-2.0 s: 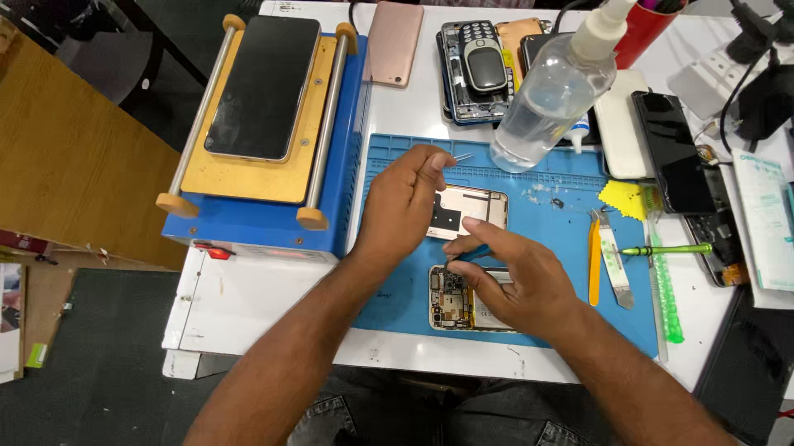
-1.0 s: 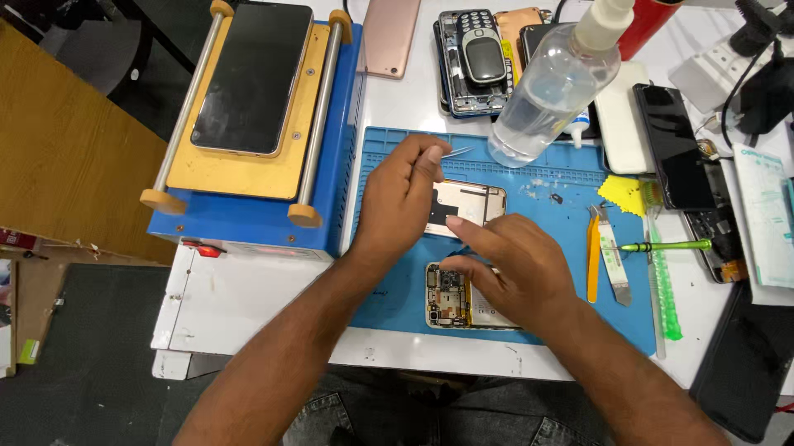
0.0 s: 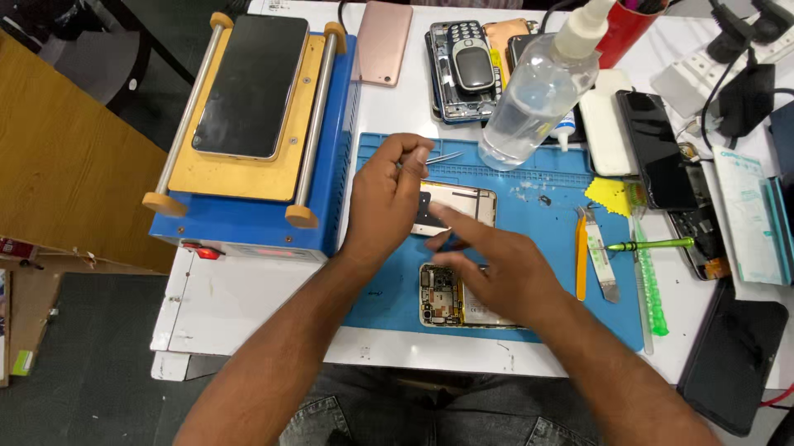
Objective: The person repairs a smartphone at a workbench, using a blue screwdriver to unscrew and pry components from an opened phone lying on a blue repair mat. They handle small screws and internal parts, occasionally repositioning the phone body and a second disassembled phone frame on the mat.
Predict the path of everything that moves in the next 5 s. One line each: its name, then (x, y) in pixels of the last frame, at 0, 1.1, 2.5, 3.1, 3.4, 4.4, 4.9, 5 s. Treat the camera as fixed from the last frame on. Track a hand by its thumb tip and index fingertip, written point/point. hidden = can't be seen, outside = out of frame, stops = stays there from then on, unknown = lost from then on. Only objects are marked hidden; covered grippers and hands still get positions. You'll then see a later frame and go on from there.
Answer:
blue screwdriver: (452, 244) (536, 190) (552, 212) (550, 214) (541, 215) (493, 243) (502, 253) (518, 245)
left hand: (424, 152)/(430, 147) (393, 227)/(400, 231) (454, 201)/(458, 221) (460, 202)/(459, 223) (459, 201)/(461, 224) (422, 349)/(408, 323) (443, 344)/(413, 316) (441, 342)/(412, 313)
right hand: (444, 264)/(444, 206) (509, 200)/(575, 144) (519, 221)/(615, 169) (518, 221)/(606, 174) (513, 221)/(589, 183) (479, 255)/(506, 207) (486, 263)/(507, 206) (500, 252)/(536, 198)

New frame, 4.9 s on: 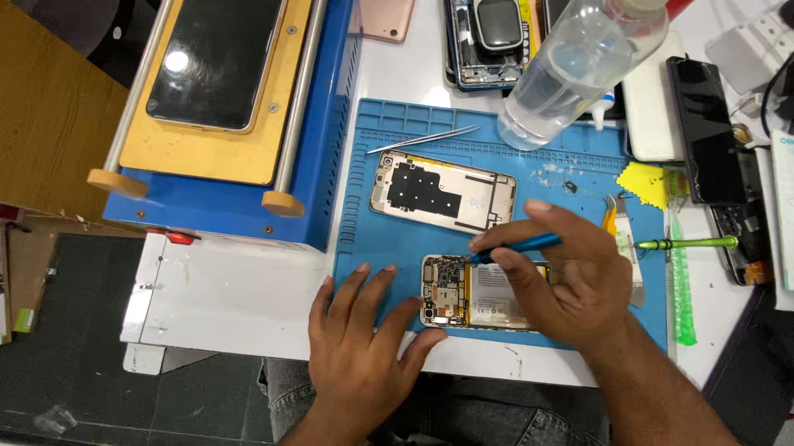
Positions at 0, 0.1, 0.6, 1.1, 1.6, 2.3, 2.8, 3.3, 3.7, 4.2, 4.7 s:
blue screwdriver: (516, 247) (537, 240) (587, 279) (667, 284) (621, 291) (614, 311) (624, 311) (624, 309) (631, 309) (495, 269) (480, 273)
left hand: (442, 336)/(412, 305) (441, 333)/(411, 302) (431, 320)/(408, 279) (427, 315)/(413, 284) (416, 315)/(403, 282) (420, 314)/(403, 277) (424, 316)/(403, 279) (429, 319)/(402, 279) (441, 327)/(400, 266) (431, 315)/(404, 266) (431, 315)/(406, 270)
right hand: (497, 255)/(527, 194) (514, 246)/(566, 188) (576, 276)/(648, 239) (653, 279)/(734, 262) (608, 286)/(671, 276) (608, 308)/(660, 287) (619, 303)/(674, 285) (622, 303)/(675, 286) (624, 304)/(699, 280) (484, 270)/(509, 243) (469, 275)/(487, 249)

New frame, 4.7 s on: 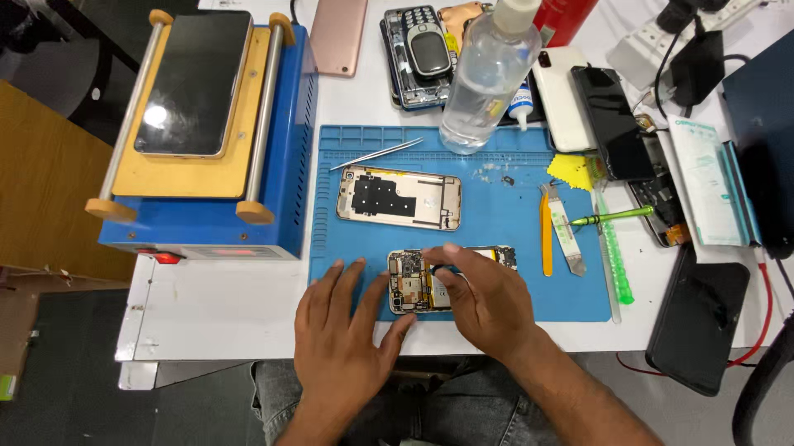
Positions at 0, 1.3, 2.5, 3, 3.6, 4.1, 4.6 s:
blue screwdriver: (444, 266) hidden (562, 285) (543, 284) (547, 288) (559, 286) (550, 286)
left hand: (409, 314)/(381, 274) (411, 322)/(390, 287) (410, 319)/(380, 266) (406, 317)/(383, 268) (410, 316)/(372, 260) (397, 313)/(365, 253) (393, 237)/(414, 168)
right hand: (437, 271)/(446, 242) (428, 283)/(421, 250) (552, 283)/(605, 240) (535, 286)/(575, 242) (527, 290)/(595, 250) (539, 287)/(617, 254) (530, 289)/(600, 250)

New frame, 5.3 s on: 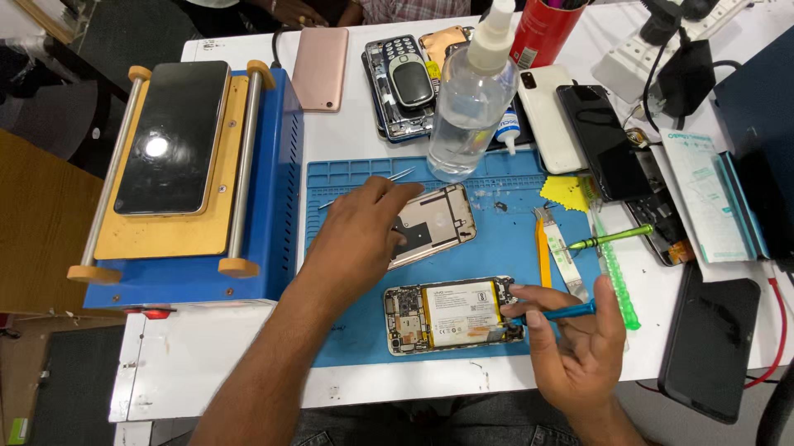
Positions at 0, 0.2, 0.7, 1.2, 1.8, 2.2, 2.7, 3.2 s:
blue screwdriver: (556, 313) (555, 312) (558, 311) (555, 310) (548, 309) (544, 308) (573, 306) (542, 242)
rose-gold phone back frame with black patch: (414, 229) (420, 235) (431, 243) (411, 214) (402, 230) (386, 232) stops
left hand: (402, 243)/(419, 188) (409, 232)/(423, 207) (405, 252)/(432, 243) (375, 215)/(403, 174) (406, 231)/(408, 208) (447, 244)/(453, 246) (437, 217)/(432, 225) (456, 235)/(452, 241)
right hand: (535, 319)/(596, 274) (538, 318)/(595, 272) (542, 317)/(594, 269) (538, 315)/(590, 267) (529, 316)/(577, 270) (524, 315)/(573, 268) (557, 306)/(639, 271) (515, 239)/(600, 206)

